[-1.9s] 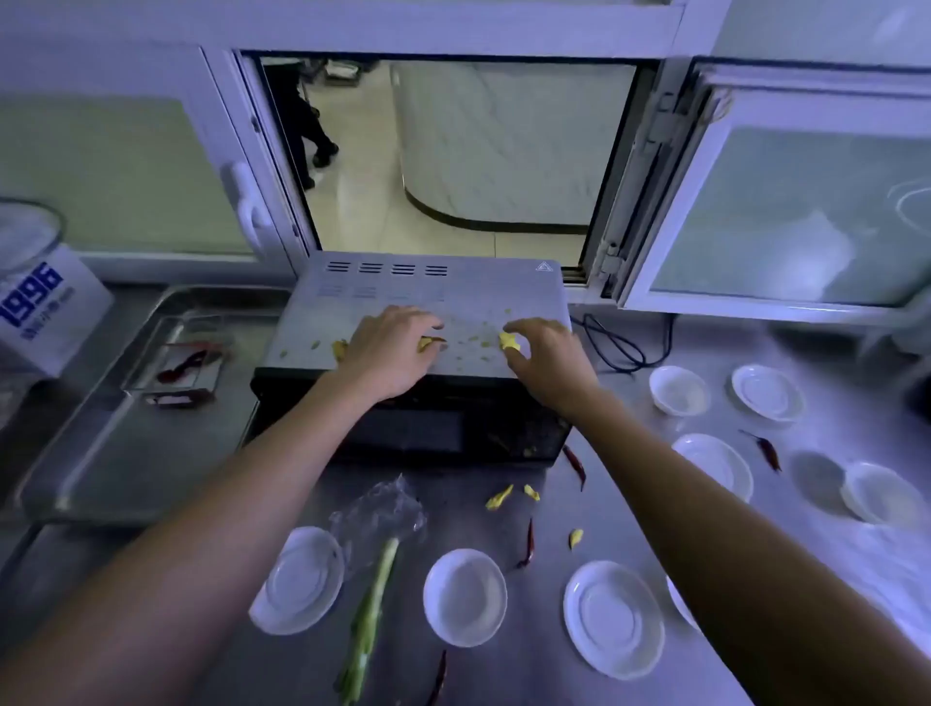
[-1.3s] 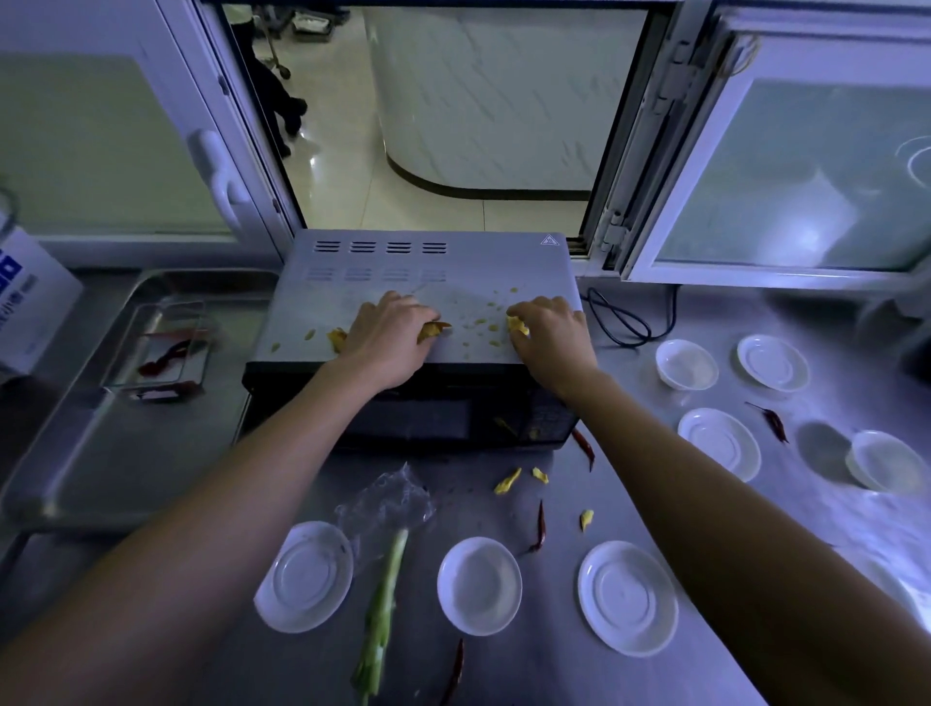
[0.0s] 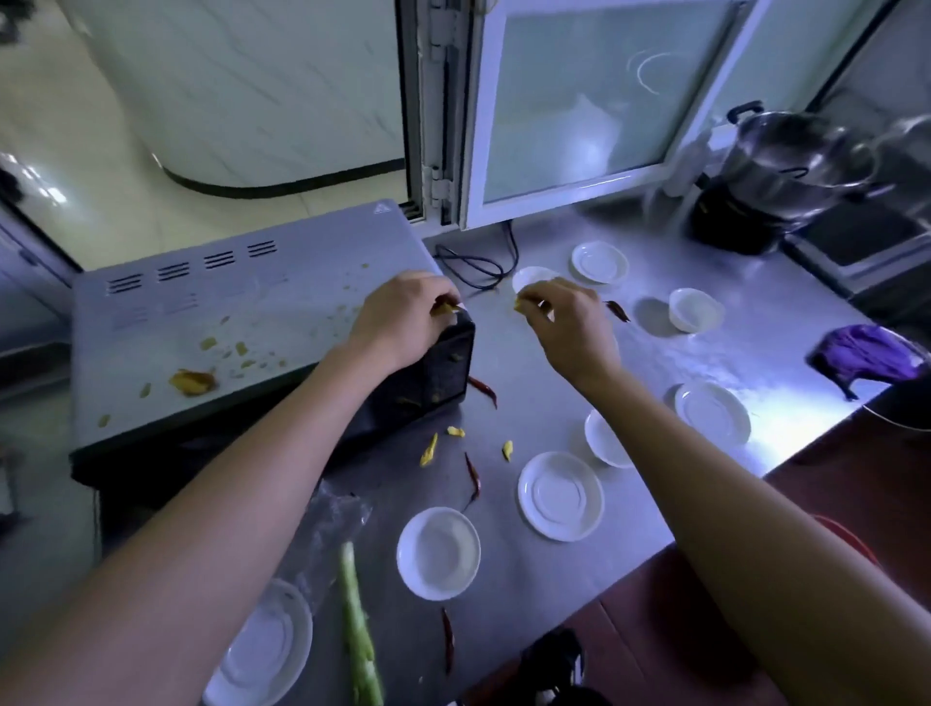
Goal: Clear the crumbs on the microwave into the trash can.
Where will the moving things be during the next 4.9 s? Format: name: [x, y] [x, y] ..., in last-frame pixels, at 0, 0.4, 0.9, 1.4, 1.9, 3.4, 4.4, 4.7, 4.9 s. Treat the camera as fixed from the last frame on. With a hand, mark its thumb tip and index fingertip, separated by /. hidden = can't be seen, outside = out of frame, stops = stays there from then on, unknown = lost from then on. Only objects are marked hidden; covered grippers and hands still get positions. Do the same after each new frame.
thin orange-yellow food scrap: [447, 307] [686, 359] outside outside outside hidden hidden hidden hidden
pale yellow food chunk: [521, 303] [760, 388] outside outside outside hidden hidden hidden hidden
left hand: [449, 314]/[452, 303] [689, 370]/[689, 364] outside outside outside [816, 566]/[813, 563] outside outside outside
right hand: [527, 303]/[525, 304] [767, 393]/[762, 392] outside outside outside [839, 592]/[833, 587] outside outside outside

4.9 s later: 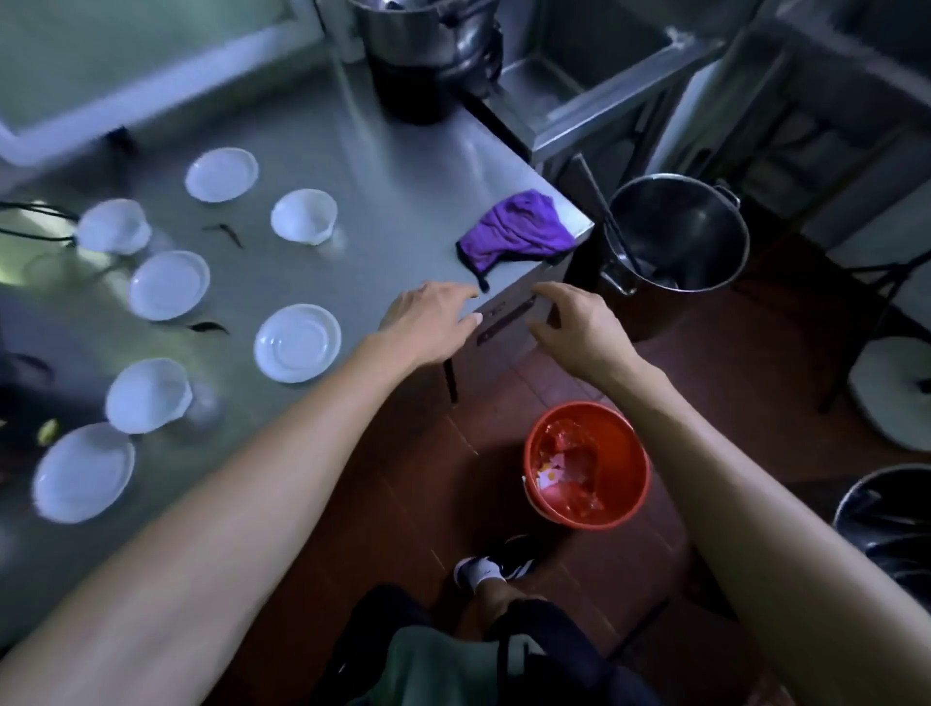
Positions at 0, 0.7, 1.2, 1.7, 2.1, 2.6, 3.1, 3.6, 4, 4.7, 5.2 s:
left hand: [479, 314]/[475, 290] outside outside outside outside outside outside outside outside outside outside
right hand: [536, 324]/[533, 291] [63, 486]/[56, 436] outside outside outside outside outside outside outside outside outside

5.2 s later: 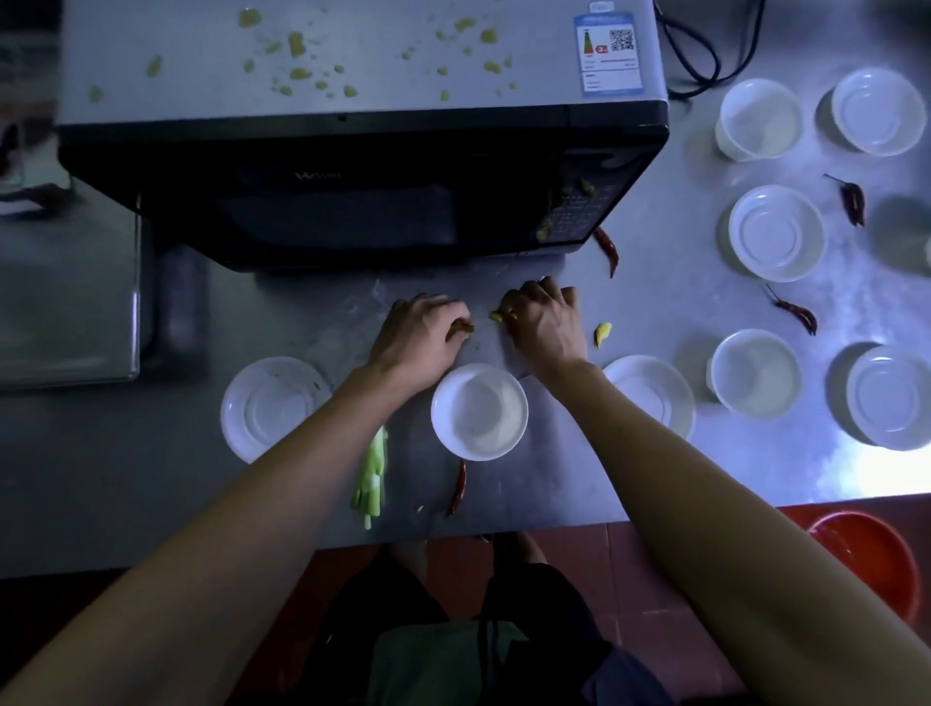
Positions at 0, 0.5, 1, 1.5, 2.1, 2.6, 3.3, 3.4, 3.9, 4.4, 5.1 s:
large orange-yellow food scrap: [461, 326] [487, 327] [691, 429] outside outside outside outside outside [852, 571] hidden hidden
long yellow food scrap: [498, 316] [551, 339] [765, 475] outside outside outside outside outside [851, 598] [848, 587] hidden
left hand: [461, 332]/[463, 323] [483, 332]/[492, 327] [686, 433]/[695, 435] outside outside outside outside outside [858, 571]/[859, 573] [855, 559]/[855, 559] [903, 591]/[899, 580]
right hand: [514, 311]/[512, 306] [563, 348]/[562, 349] [766, 484]/[766, 483] outside outside outside outside outside [855, 612]/[853, 603] [853, 599]/[850, 591] [907, 626]/[905, 615]

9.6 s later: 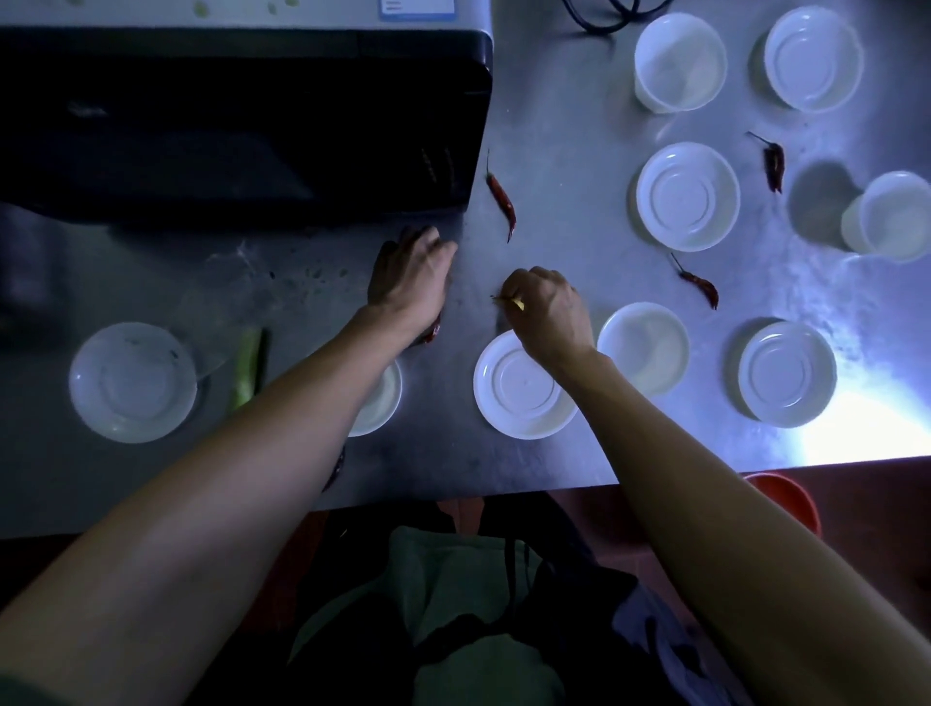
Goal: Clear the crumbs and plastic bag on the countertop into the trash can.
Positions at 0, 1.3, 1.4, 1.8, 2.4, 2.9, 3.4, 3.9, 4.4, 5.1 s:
small yellow food scrap: hidden [804, 446] [845, 491] outside outside outside [877, 561] [783, 533] [736, 512] hidden
oval yellow food scrap: [508, 301] [865, 508] [898, 561] outside outside outside [861, 607] [770, 557] [732, 525] hidden
left hand: [439, 263]/[446, 253] [804, 438]/[806, 438] [849, 487]/[848, 486] outside outside outside [885, 559]/[881, 563] [788, 531]/[787, 536] [740, 507]/[739, 511] [792, 525]/[786, 523]
right hand: [512, 297]/[512, 298] [867, 524]/[865, 511] [901, 572]/[895, 563] outside outside outside [871, 618]/[866, 611] [775, 565]/[774, 558] [734, 532]/[733, 526] [779, 549]/[777, 541]

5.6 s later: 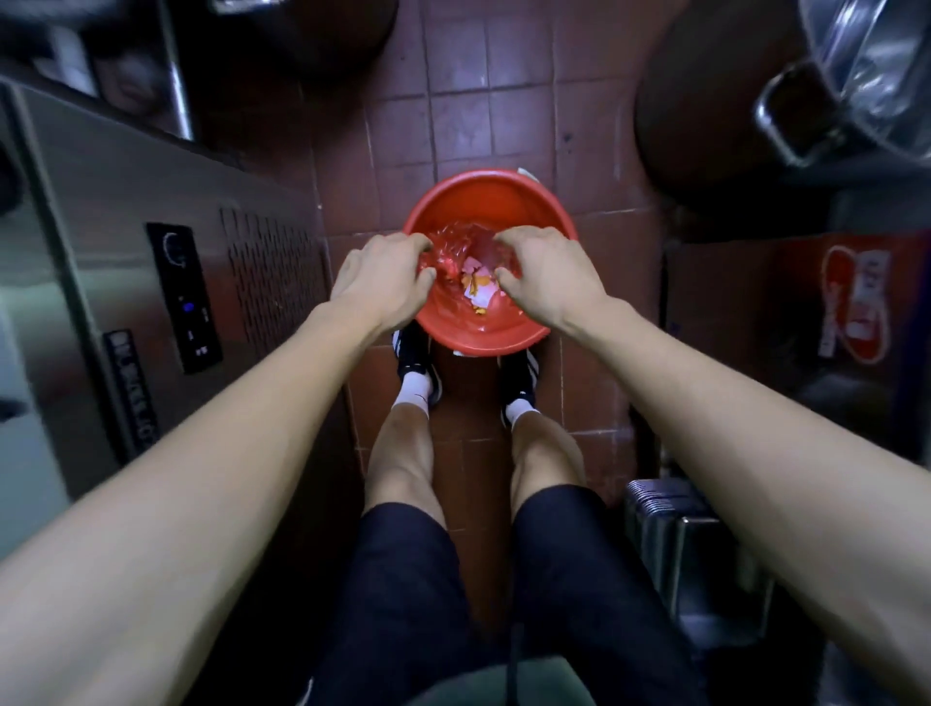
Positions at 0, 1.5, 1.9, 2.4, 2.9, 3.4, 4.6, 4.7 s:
left hand: [433, 268]/[426, 243] outside outside outside outside outside outside outside
right hand: [504, 266]/[500, 242] outside outside outside outside outside outside outside

